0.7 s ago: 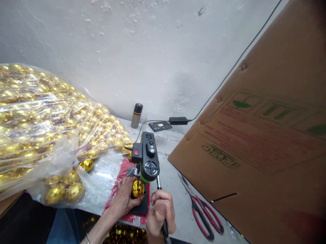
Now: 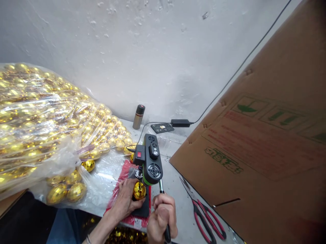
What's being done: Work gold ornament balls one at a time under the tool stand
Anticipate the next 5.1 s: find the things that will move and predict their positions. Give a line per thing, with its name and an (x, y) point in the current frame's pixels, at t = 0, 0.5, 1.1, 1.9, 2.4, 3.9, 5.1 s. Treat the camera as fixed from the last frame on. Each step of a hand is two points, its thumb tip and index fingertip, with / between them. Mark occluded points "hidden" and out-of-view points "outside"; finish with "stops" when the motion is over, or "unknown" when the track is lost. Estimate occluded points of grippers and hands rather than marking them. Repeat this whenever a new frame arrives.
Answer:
gold ornament ball: (140, 190) (140, 191) (140, 191) (137, 215) hidden hidden hidden
gold ornament ball: (89, 165) (89, 165) (89, 165) (89, 165) (97, 166) (139, 191) (139, 191)
drill press lever with black grip: (165, 214) (164, 213) (159, 211) (169, 209) (167, 206) (167, 210) (164, 211)
left hand: (139, 199)/(140, 184) (139, 199)/(141, 183) (142, 200)/(141, 183) (131, 207)/(128, 183) (100, 167)/(102, 157) (139, 197)/(141, 181) (140, 198)/(141, 184)
right hand: (163, 207)/(152, 215) (163, 207)/(152, 213) (158, 209)/(149, 214) (167, 196)/(157, 203) (164, 196)/(155, 202) (165, 200)/(154, 208) (161, 205)/(152, 212)

